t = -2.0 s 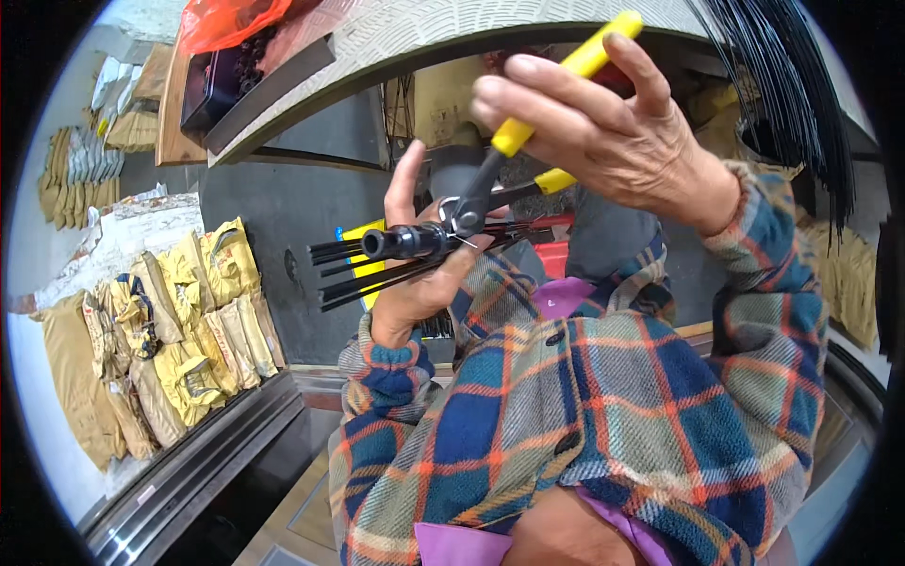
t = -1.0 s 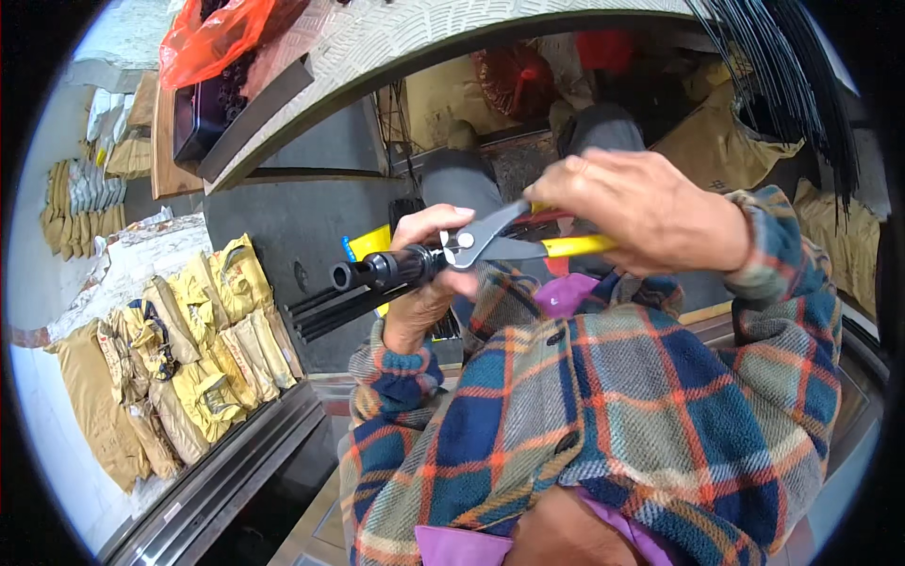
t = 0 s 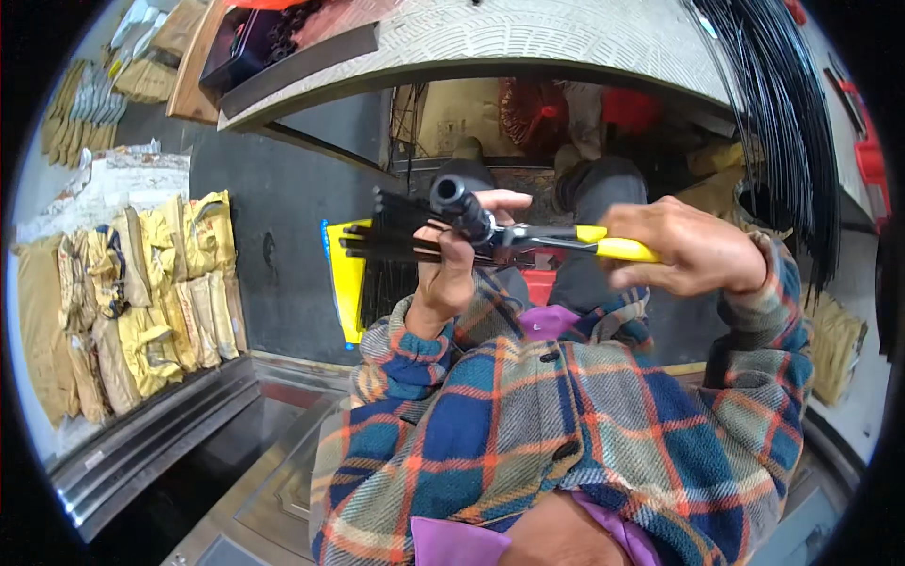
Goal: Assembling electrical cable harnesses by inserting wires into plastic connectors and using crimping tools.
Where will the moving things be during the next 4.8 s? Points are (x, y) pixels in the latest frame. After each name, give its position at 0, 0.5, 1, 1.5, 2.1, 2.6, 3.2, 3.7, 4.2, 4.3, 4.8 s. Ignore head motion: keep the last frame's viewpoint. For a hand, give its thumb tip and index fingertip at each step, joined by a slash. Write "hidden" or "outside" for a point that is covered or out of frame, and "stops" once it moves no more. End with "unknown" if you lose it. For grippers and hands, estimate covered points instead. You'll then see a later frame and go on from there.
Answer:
yellow-handled end-cutting pliers: (583, 241) (527, 249) (560, 223) outside outside outside outside (543, 6) (615, 185) (620, 189) (616, 195)
wired bundle of black ribs with tubular plastic runner: (445, 238) (420, 199) (424, 231) (412, 203) (336, 175) (384, 201) (380, 189) (401, 201) (460, 264) (466, 263) (470, 270)
left hand: (445, 245)/(517, 201) (400, 201)/(486, 184) (422, 231)/(477, 200) (360, 203)/(424, 161) (244, 199)/(308, 130) (339, 210)/(416, 156) (344, 197)/(407, 161) (372, 202)/(446, 153) (465, 271)/(518, 216) (469, 268)/(523, 217) (481, 279)/(524, 226)
right hand: (617, 290)/(607, 258) (537, 284)/(535, 267) (573, 256)/(549, 209) (604, 30)/(622, 27) (609, 19)/(627, 3) outside outside (507, 72)/(505, 71) (531, 249)/(527, 228) (535, 256)/(534, 233) (532, 261)/(534, 237)

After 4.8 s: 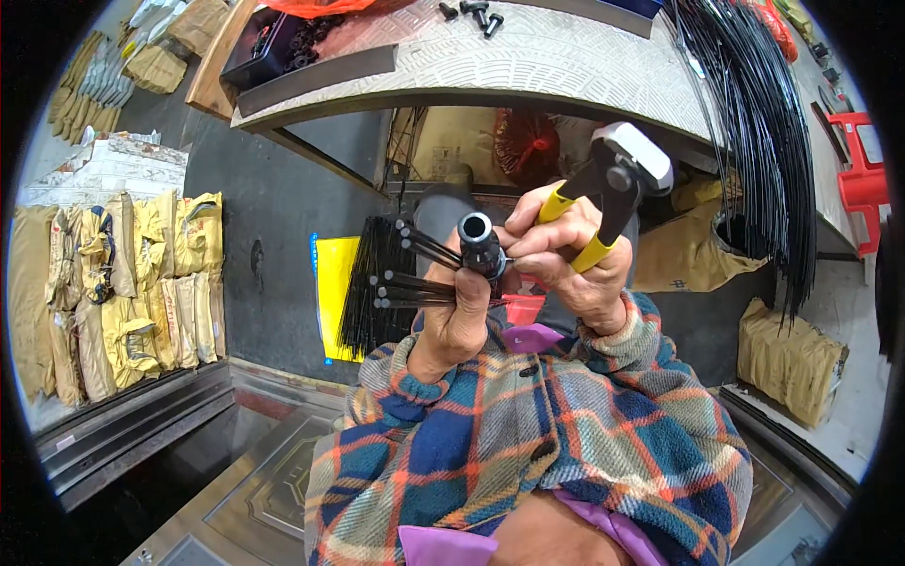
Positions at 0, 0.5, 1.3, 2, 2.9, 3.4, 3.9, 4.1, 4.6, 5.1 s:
yellow-handled end-cutting pliers: (588, 211) (560, 199) (544, 216) (541, 247) (599, 66) stops
wired bundle of black ribs with tubular plastic runner: (460, 275) (440, 260) (422, 256) (410, 269) (383, 227) (571, 210) (514, 236) (513, 235) (459, 214) (441, 213)
round black plastic notch cap: hidden hidden hidden hidden hidden hidden hidden hidden (318, 52) (368, 54)
left hand: (471, 278)/(508, 240) (452, 270)/(491, 232) (418, 259)/(471, 219) (405, 276)/(469, 225) (261, 235)/(318, 153) (518, 220)/(507, 210) (508, 206)/(495, 192) (515, 215)/(503, 194) (474, 222)/(477, 201) (456, 212)/(447, 183)
right hand: (514, 269)/(517, 248) (482, 259)/(483, 237) (581, 207)/(549, 170) (576, 270)/(556, 254) (552, 169)/(554, 141) (596, 202)/(578, 214) (511, 218)/(514, 202) (510, 236)/(539, 226) (327, 46)/(317, 43) (377, 57)/(367, 49)

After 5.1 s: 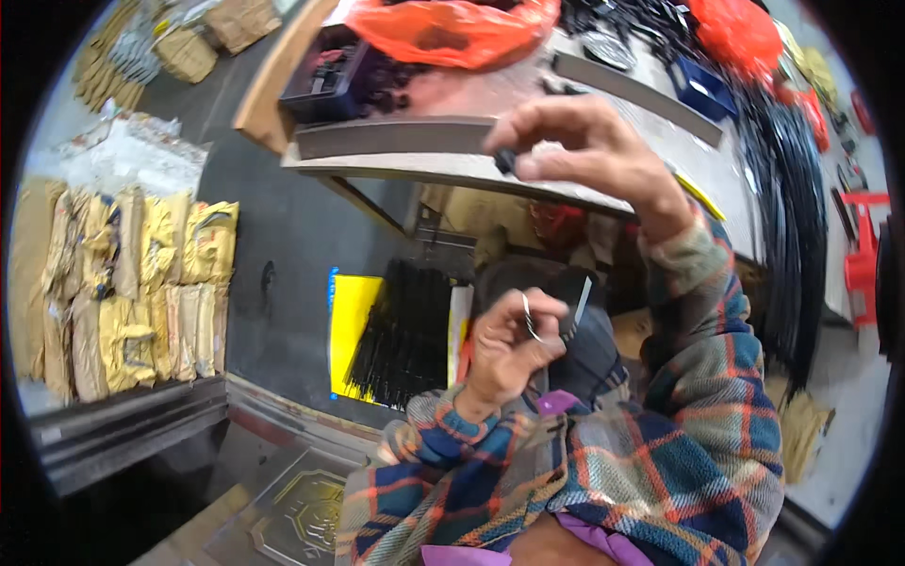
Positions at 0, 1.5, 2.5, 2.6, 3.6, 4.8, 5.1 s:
wired bundle of black ribs with tubular plastic runner: (544, 344) (713, 330) (692, 349) (691, 349) (614, 415) (597, 390) (591, 382)
round black plastic notch cap: (505, 161) (732, 305) (710, 313) (706, 314) (610, 393) (591, 382) (585, 374)
left hand: (560, 346)/(552, 313) (718, 336)/(719, 311) (703, 333)/(702, 296) (701, 335)/(697, 297) (618, 410)/(620, 372) (591, 402)/(586, 373) (582, 379)/(576, 343)
right hand: (520, 173)/(499, 151) (744, 314)/(739, 297) (711, 332)/(727, 296) (709, 334)/(716, 298) (612, 414)/(624, 377) (580, 395)/(617, 360) (588, 382)/(614, 355)

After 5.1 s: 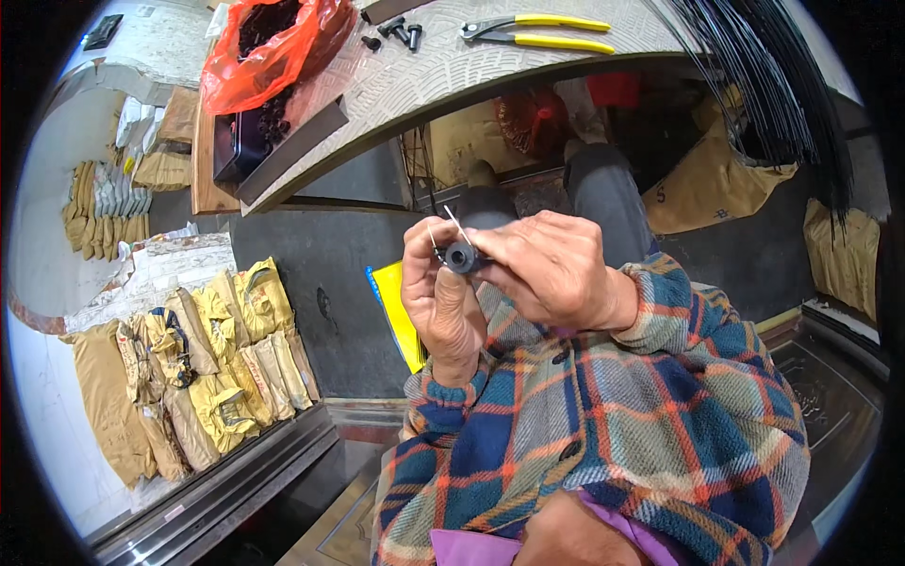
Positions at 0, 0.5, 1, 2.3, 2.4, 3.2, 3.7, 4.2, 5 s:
yellow-handled end-cutting pliers: (525, 31) (525, 31) (525, 31) (563, 205) (557, 213) (584, 261) (613, 292) (596, 294) (504, 51)
wired bundle of black ribs with tubular plastic runner: (475, 265) (479, 279) (493, 307) (472, 280) (471, 276) (509, 298) (532, 305) (520, 300) (460, 264)
round black plastic notch cap: (461, 258) (434, 291) (458, 305) (450, 253) (452, 250) (494, 290) (517, 299) (504, 293) (447, 251)
left hand: (449, 264)/(444, 231) (449, 292)/(426, 249) (497, 315)/(477, 278) (421, 272)/(485, 242) (422, 267)/(484, 241) (545, 326)/(528, 250) (551, 354)/(559, 260) (541, 346)/(553, 264) (435, 265)/(473, 203)
right hand: (486, 266)/(476, 226) (484, 270)/(473, 249) (491, 285)/(477, 273) (571, 152)/(525, 143) (567, 163)/(525, 157) (640, 291)/(609, 239) (663, 318)/(626, 280) (664, 322)/(614, 274) (518, 97)/(521, 109)

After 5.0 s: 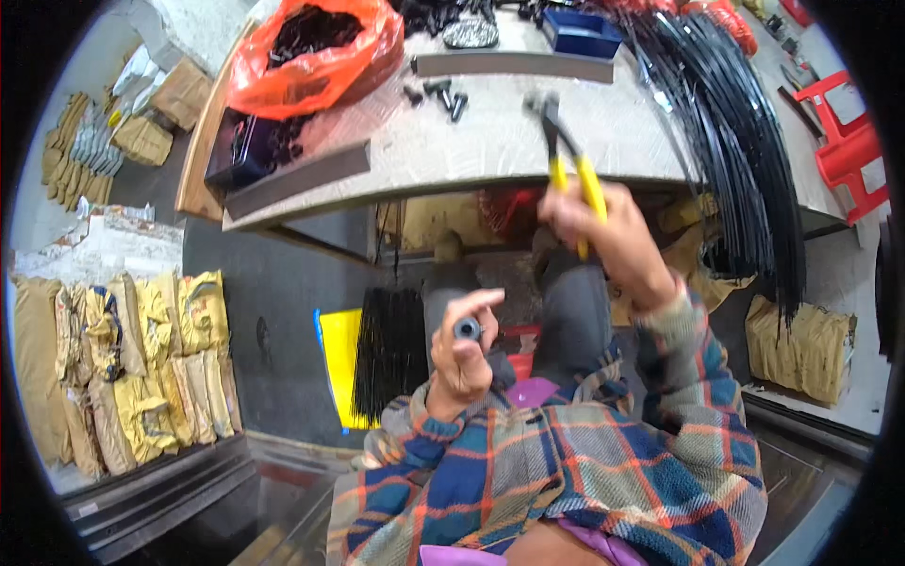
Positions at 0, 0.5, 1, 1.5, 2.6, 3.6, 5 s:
yellow-handled end-cutting pliers: (568, 161) (475, 16) (497, 13) (582, 246) (507, 307) (564, 322) (602, 343)
wired bundle of black ribs with tubular plastic runner: (477, 344) (465, 323) (437, 294) (517, 344) (521, 389) (476, 358) (503, 364)
round black plastic notch cap: (467, 330) (455, 311) (424, 284) (494, 319) (461, 342) (443, 340) (488, 354)
left hand: (463, 344)/(492, 287) (445, 322)/(485, 286) (407, 287)/(457, 264) (485, 336)/(515, 295) (443, 357)/(486, 296) (433, 364)/(483, 320) (482, 378)/(522, 331)
right hand: (561, 202)/(553, 210) (489, 33)/(497, 27) (483, 50)/(486, 54) (518, 322)/(516, 306) (512, 370)/(525, 335) (581, 319)/(577, 305) (641, 366)/(616, 354)

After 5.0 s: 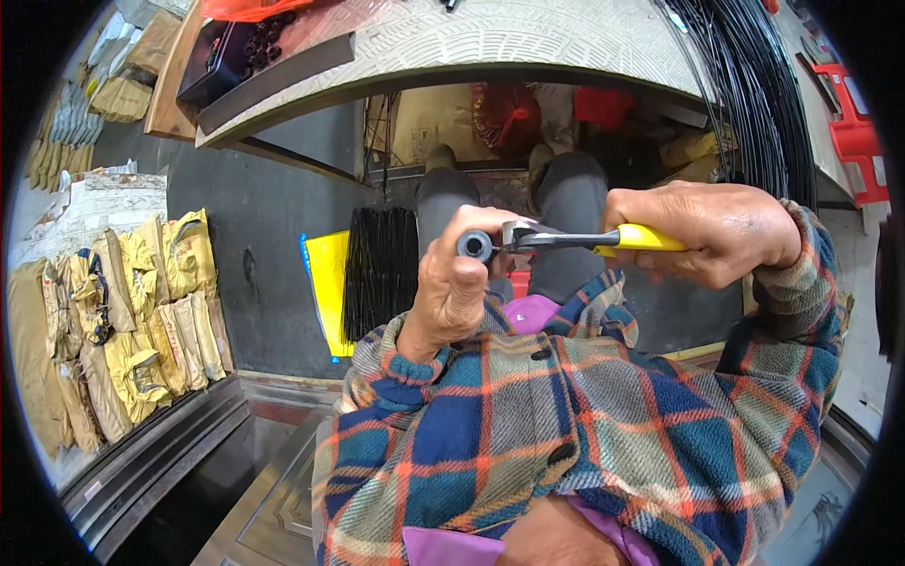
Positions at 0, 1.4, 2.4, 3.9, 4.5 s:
yellow-handled end-cutting pliers: (611, 239) (573, 24) stops
wired bundle of black ribs with tubular plastic runner: (492, 259) (375, 216) hidden hidden hidden
loose bunch of thin black ribs: hidden (705, 60) (661, 37) hidden outside
left hand: (466, 270)/(514, 224) (411, 211)/(384, 189) (494, 224)/(496, 203) (699, 95)/(693, 61) (717, 157)/(728, 134)
right hand: (656, 272)/(627, 254) (678, 55)/(706, 53) (660, 30)/(656, 34) unknown

